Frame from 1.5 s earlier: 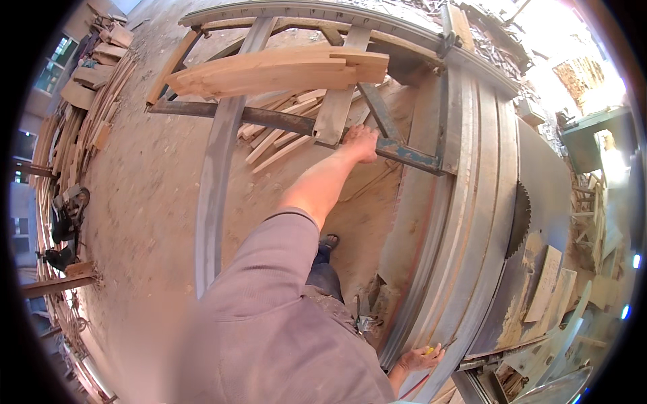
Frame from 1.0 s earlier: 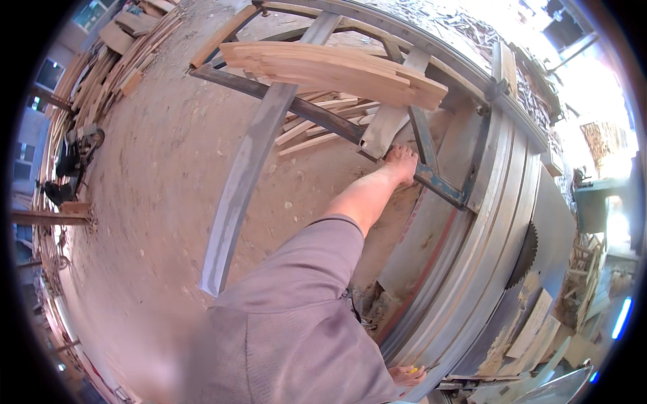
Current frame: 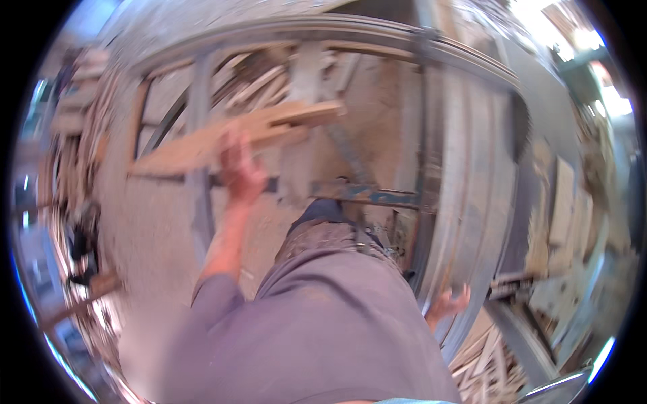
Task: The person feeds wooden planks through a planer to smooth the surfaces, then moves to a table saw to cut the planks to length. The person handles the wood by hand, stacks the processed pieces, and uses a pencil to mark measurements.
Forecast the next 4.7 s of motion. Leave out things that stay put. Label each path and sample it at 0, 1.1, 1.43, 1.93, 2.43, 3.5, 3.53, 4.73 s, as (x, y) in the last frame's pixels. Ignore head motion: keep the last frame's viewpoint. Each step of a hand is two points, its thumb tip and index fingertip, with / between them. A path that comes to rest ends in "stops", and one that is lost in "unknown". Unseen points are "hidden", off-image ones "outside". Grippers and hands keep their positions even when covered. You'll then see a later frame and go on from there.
bundle of short wooden planks: (214, 151) (342, 153) (429, 151) (422, 156) (420, 180) (434, 186) (434, 185) (435, 178)
left hand: (256, 157)/(243, 132) (384, 126)/(393, 103) (478, 127)/(482, 117) (375, 175)/(379, 172) (373, 169)/(372, 169) (372, 182)/(370, 189) (372, 182)/(370, 189) (398, 159)/(407, 154)
right hand: (449, 293)/(465, 285) (435, 164)/(444, 145) (470, 183)/(485, 170) (447, 160)/(464, 134) (447, 172)/(463, 153) (447, 175)/(463, 161) (447, 175)/(463, 161) (467, 182)/(465, 181)

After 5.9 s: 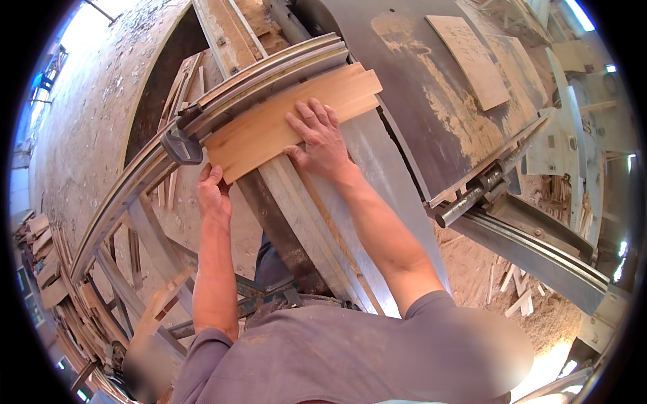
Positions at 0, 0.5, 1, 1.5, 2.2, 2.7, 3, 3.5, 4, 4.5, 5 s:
bundle of short wooden planks: (290, 119) (281, 118) (279, 118) (283, 118) (272, 120) (277, 107) (274, 100) (269, 94) (255, 82) (251, 117) (263, 160)
sliding saw carriage with fence: (268, 192) (268, 192) (268, 192) (268, 192) (268, 192) (267, 184) (264, 179) (261, 176) (255, 165) (267, 192) (273, 216)
left hand: (217, 166)/(215, 157) (215, 169)/(205, 167) (221, 160)/(220, 152) (223, 160)/(224, 156) (264, 112)/(238, 91) (276, 94)/(253, 65) (273, 90)/(251, 64) (267, 90)/(246, 66) (263, 78)/(244, 55) (265, 90)/(243, 60) (225, 182)/(217, 179)
right hand: (289, 151)/(292, 118) (287, 147)/(285, 110) (288, 145)/(286, 111) (289, 148)/(288, 114) (294, 148)/(289, 107) (287, 147)/(284, 103) (285, 141)/(282, 99) (279, 137)/(275, 96) (276, 125)/(272, 86) (282, 141)/(275, 97) (289, 176)/(294, 136)

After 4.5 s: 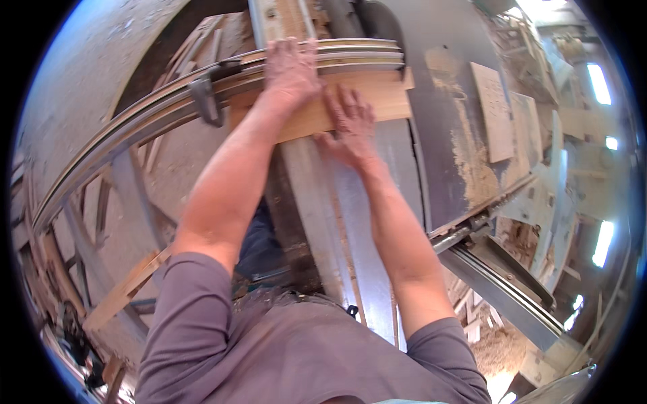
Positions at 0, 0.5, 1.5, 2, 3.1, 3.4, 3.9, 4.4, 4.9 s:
bundle of short wooden planks: (319, 107) (325, 150) (391, 313) (383, 315) stops
bundle of short wooden planks: (123, 291) (123, 291) (123, 291) (130, 298) (131, 310) (165, 245) (323, 167) (325, 132) (329, 138)
sliding saw carriage with fence: (291, 182) (288, 205) (291, 201) stops
gray metal flip stop: (206, 101) (206, 101) (206, 101) (206, 101) (206, 101) (206, 101) (206, 101) (206, 101) (210, 114)
left hand: (320, 80)/(310, 42) (248, 159)/(235, 152) (246, 320)/(245, 318) (137, 315)/(136, 308) (141, 347)/(122, 322) (136, 295)/(125, 268) (241, 190)/(239, 176) (252, 161)/(244, 146) (225, 128)/(214, 129)
right hand: (319, 136)/(330, 91) (319, 172)/(339, 136) (402, 311)/(400, 297) (398, 293)/(396, 281) (235, 342)/(217, 303) (284, 274)/(280, 250) (392, 182)/(415, 166) (339, 168)/(351, 138) (340, 163)/(350, 132)

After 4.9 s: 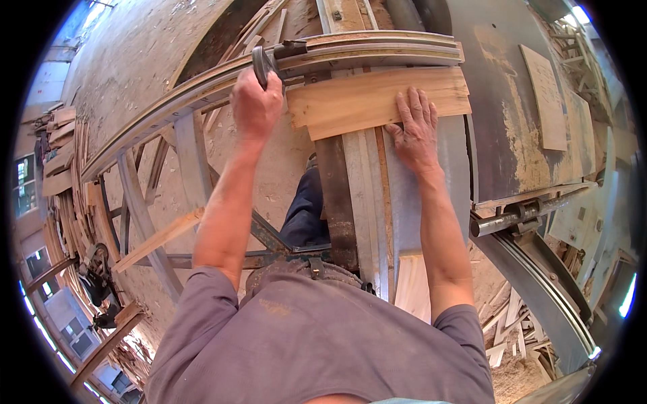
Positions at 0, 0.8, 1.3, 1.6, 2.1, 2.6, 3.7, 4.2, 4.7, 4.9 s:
bundle of short wooden planks: (379, 101) (390, 90) (374, 85) (387, 80) (395, 63) (389, 45) (373, 42) (362, 75) (349, 129) (365, 198)
sliding saw carriage with fence: (341, 167) (341, 167) (341, 167) (341, 167) (341, 167) (326, 98) (330, 108) (338, 147) (332, 174) (332, 174)
left hand: (275, 73)/(266, 75) (297, 102)/(291, 91) (288, 97)/(285, 89) (290, 95)/(286, 87) (329, 86)/(311, 61) (360, 36)/outside (365, 34)/outside (335, 111)/(308, 84) (310, 149)/(308, 148) (337, 203)/(335, 189)
right hand: (388, 124)/(398, 93) (374, 117)/(387, 86) unknown

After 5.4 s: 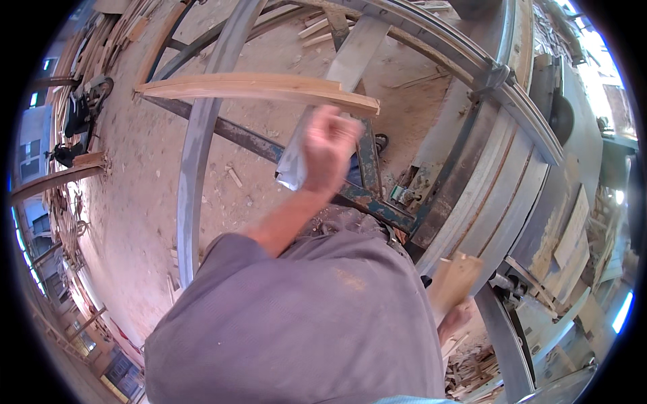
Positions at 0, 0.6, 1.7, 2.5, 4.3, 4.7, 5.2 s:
bundle of short wooden planks: (452, 288) (449, 284) hidden (478, 269) stops
long wooden plank: (258, 89) (275, 73) (290, 36) (422, 125) (461, 165) (479, 141) (490, 121)
gray metal flip stop: (490, 79) (490, 79) (490, 79) (490, 79) (484, 78) (482, 62) (493, 55)
left hand: (353, 122)/(337, 115) (246, 104)/(254, 107) (269, 44)/(293, 28) (445, 46)/(473, 64) (481, 99)/(477, 78) (491, 60)/(471, 58) (460, 100)/(454, 95)
right hand: (473, 292)/(465, 294) (437, 255)/(445, 246) (462, 182)/(473, 167) (464, 259)/(475, 250) (458, 194)/(490, 177) (473, 158)/(500, 144) (478, 139)/(505, 126)

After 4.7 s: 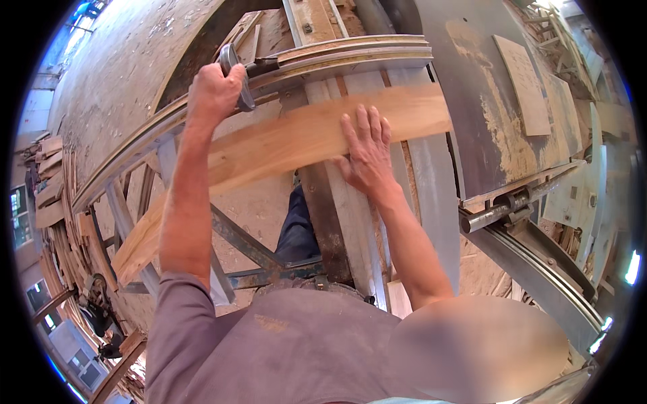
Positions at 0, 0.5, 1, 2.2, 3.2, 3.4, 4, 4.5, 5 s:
long wooden plank: (326, 133) (321, 102) (323, 101) (319, 81) (315, 75) (301, 81) (302, 92) (331, 218) (407, 268)
sliding saw carriage with fence: (323, 172) (323, 172) (323, 172) (308, 133) (319, 133) (323, 134) (333, 146) (327, 173) (327, 173)
gray metal flip stop: (238, 79) (251, 63) stops
left hand: (241, 67)/(232, 85) (257, 135)/(254, 133) (268, 130)/(269, 128) (216, 49)/(221, 50) (232, 42)/(228, 52) (230, 44)/(229, 52) (259, 113)/(268, 111) (241, 206)/(249, 189) (347, 276)/(349, 257)
right hand: (334, 157)/(347, 114) (323, 133)/(335, 90) (323, 129)/(336, 88) (318, 101)/(332, 62) (325, 98)/(335, 57) (332, 101)/(339, 58) (340, 115)/(347, 77) (349, 212)/(362, 189) (435, 309)/(437, 305)

